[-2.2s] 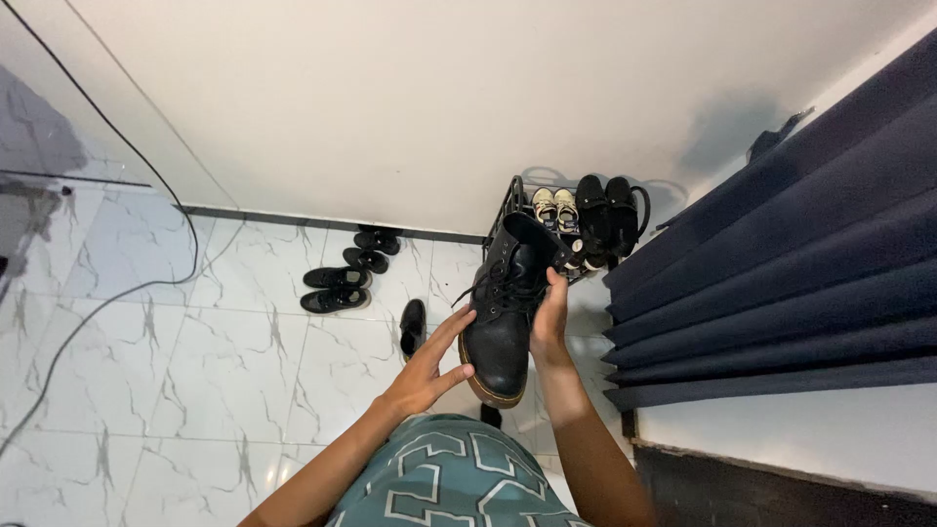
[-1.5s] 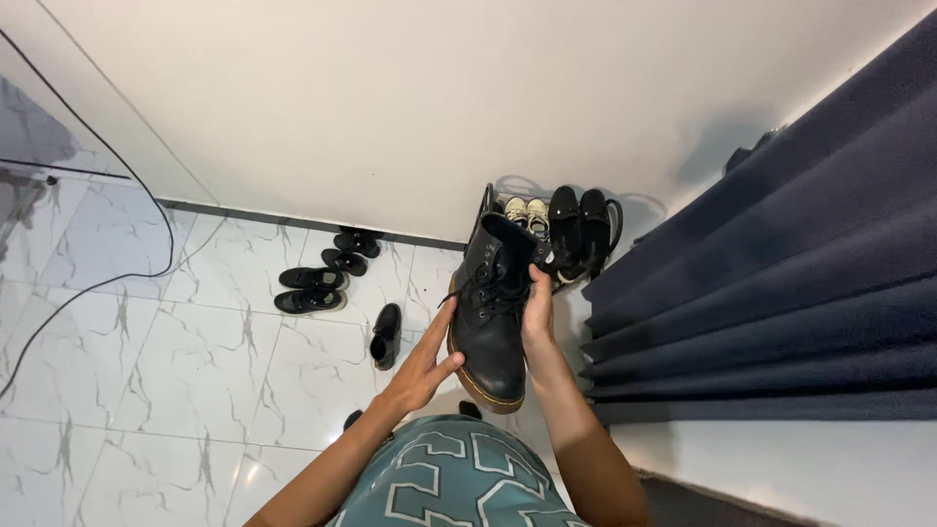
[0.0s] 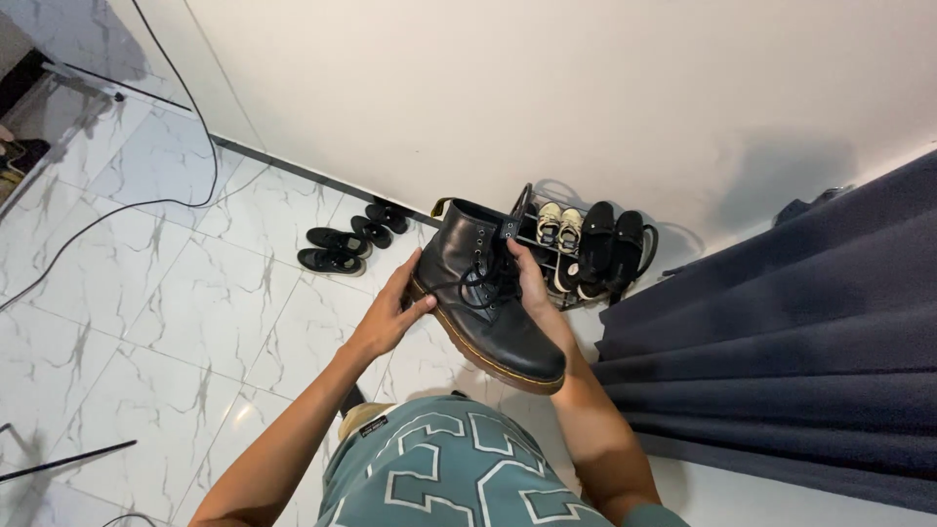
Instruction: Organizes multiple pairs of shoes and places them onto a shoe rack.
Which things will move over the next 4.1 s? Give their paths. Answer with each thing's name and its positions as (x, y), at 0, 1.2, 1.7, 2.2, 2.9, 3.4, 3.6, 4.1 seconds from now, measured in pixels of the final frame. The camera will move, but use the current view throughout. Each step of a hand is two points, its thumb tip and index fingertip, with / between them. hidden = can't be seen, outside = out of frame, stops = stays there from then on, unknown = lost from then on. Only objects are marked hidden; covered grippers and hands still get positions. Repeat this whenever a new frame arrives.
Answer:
black leather lace-up boot: (485, 299) (448, 296) (431, 276) (430, 270) (412, 263) (410, 266) (410, 268) (442, 268)
left hand: (436, 300)/(419, 248) (403, 304)/(395, 266) (393, 290)/(376, 262) (398, 289)/(376, 263) (388, 285)/(363, 268) (393, 289)/(365, 274) (394, 291)/(365, 276) (439, 298)/(386, 239)
right hand: (507, 241)/(465, 254) (474, 246)/(451, 254) (507, 250)/(479, 250) (526, 251)/(495, 254) (455, 296)/(469, 255) (439, 300)/(449, 256) (463, 281)/(480, 254) (526, 265)/(515, 259)

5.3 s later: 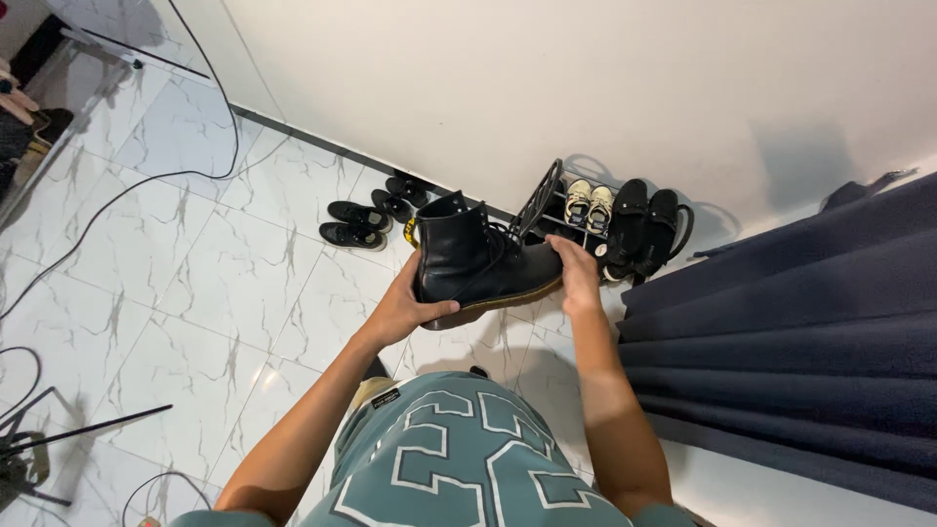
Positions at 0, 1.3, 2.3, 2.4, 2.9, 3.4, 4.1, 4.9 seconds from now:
black leather lace-up boot: (474, 263) (464, 264) (507, 267) (510, 273) (514, 284) (514, 298) (525, 281) (498, 272)
left hand: (458, 308)/(440, 246) (445, 303)/(426, 254) (464, 317)/(473, 268) (466, 319)/(478, 271) (467, 327)/(489, 289) (465, 340)/(486, 290) (467, 351)/(486, 300) (464, 337)/(464, 277)
right hand: (555, 242)/(545, 238) (514, 270)/(529, 243) (544, 246)/(537, 232) (548, 246)/(538, 236) (538, 258)/(523, 258) (559, 258)/(548, 244) (569, 232)/(573, 205) (554, 230)/(557, 209)

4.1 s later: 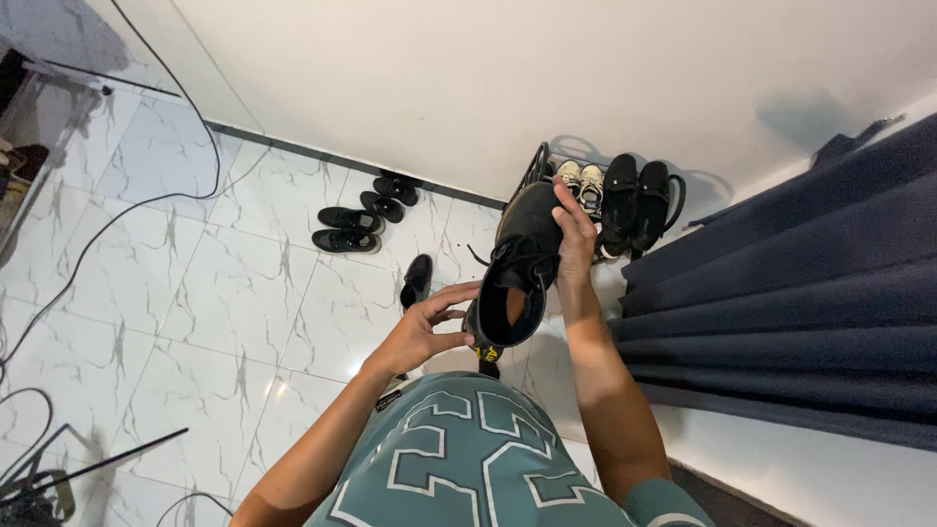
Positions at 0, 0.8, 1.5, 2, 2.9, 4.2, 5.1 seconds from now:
black leather lace-up boot: (520, 268) (492, 263) (482, 252) (521, 259) (537, 274) (425, 263) (463, 284)
left hand: (471, 344)/(483, 292) (467, 330)/(459, 271) (461, 302)/(451, 260) (497, 330)/(502, 276) (497, 307)/(488, 238) (410, 251)/(451, 251) (431, 270)/(447, 254)
right hand: (557, 213)/(557, 186) (542, 213)/(542, 192) (515, 230)/(505, 212) (528, 245)/(513, 241) (540, 255)/(517, 249) (448, 280)/(470, 235) (495, 248)/(497, 216)

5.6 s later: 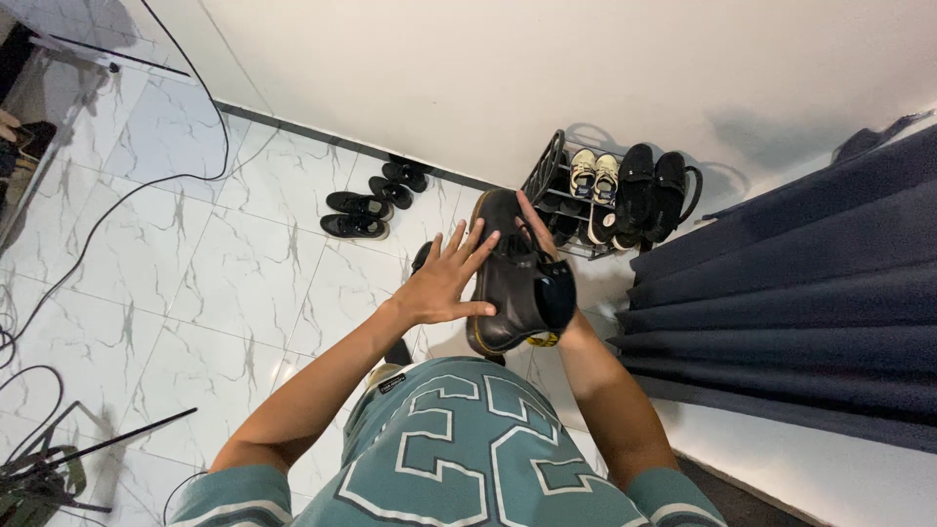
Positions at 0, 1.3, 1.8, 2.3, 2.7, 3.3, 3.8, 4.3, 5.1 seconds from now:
black leather lace-up boot: (515, 278) (524, 252) (503, 239) (537, 240) (558, 257) (478, 232) (481, 231) (495, 245) (520, 249)
left hand: (496, 317)/(495, 236) (478, 316)/(494, 255) (493, 304)/(473, 228) (512, 315)/(517, 249) (467, 261)/(479, 213) (393, 259)/(399, 226) (404, 269)/(409, 237) (420, 281)/(426, 249) (489, 295)/(463, 233)
right hand: (525, 230)/(517, 192) (558, 208)/(543, 197) (549, 217)/(550, 200) (542, 218)/(533, 208) (542, 221)/(527, 218) (539, 225)/(519, 220) (476, 262)/(493, 218) (504, 267)/(523, 226) (561, 257)/(585, 237)

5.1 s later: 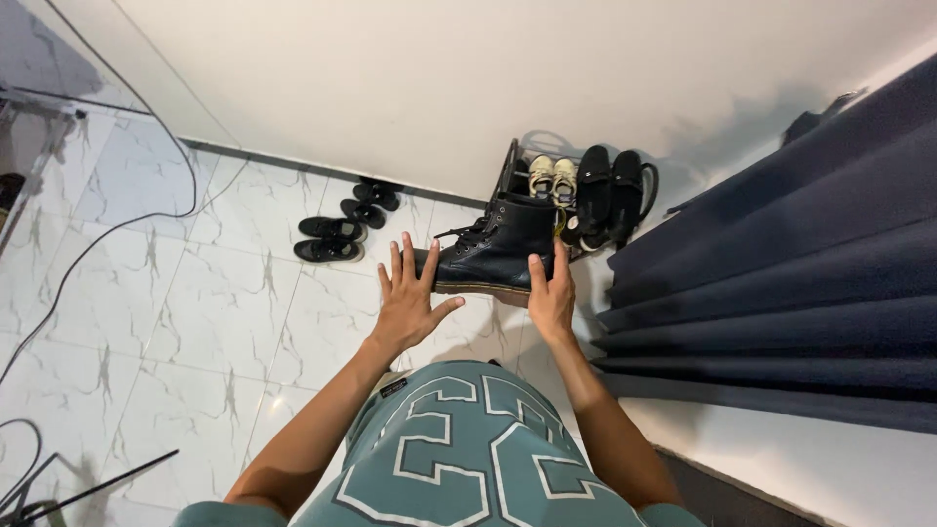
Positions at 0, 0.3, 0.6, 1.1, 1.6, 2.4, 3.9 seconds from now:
black leather lace-up boot: (492, 253) (506, 257) (516, 264) (521, 266) (522, 260) stops
left hand: (465, 301)/(434, 242) (473, 296)/(441, 238) (484, 294)/(451, 237) (488, 294)/(456, 242) (487, 286)/(461, 233) (477, 312)/(466, 249) (471, 306)/(476, 253)
right hand: (533, 257)/(556, 236) (549, 263)/(572, 241) (562, 267)/(581, 247) (572, 270)/(590, 249) (573, 267)/(591, 246) (559, 260)/(579, 240) (542, 252)/(589, 212)

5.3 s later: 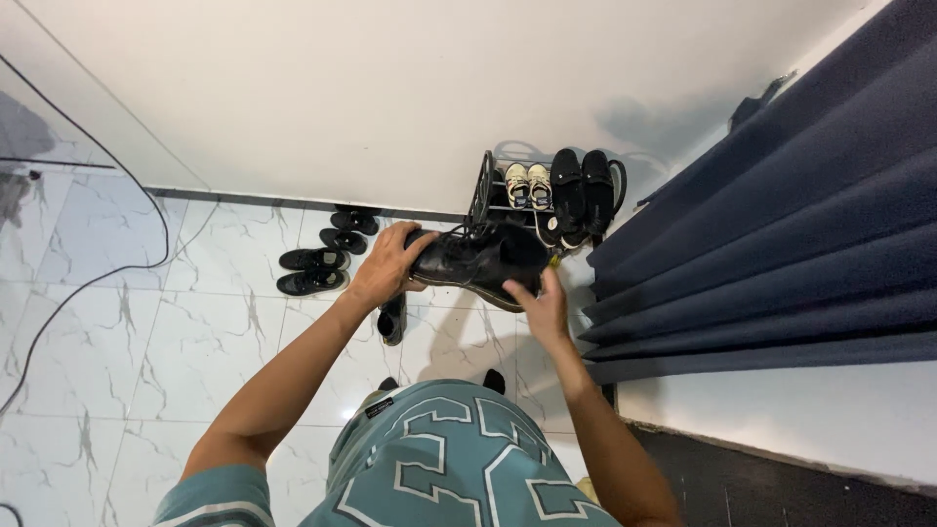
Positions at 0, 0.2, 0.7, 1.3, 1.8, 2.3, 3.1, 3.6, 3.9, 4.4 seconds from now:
black leather lace-up boot: (480, 263) (489, 261) (499, 258) (495, 264) (481, 251) (437, 276) (454, 287) (451, 285) (447, 280) (425, 261)
left hand: (419, 290)/(436, 234) (438, 302)/(437, 249) (418, 266)/(423, 255) (403, 258)/(423, 262) (422, 261)/(383, 233) (398, 246)/(381, 217) (421, 274)/(417, 251) (422, 279)/(420, 253) (421, 280)/(419, 254) (402, 259)/(400, 240)
right hand: (507, 286)/(519, 268) (523, 267)/(531, 250) (551, 246)/(550, 225) (540, 244)/(540, 226) (525, 251)/(529, 248) (502, 309)/(482, 284) (479, 278)/(480, 255) (477, 275)/(480, 253) (471, 271)/(473, 249) (445, 251)/(448, 233)

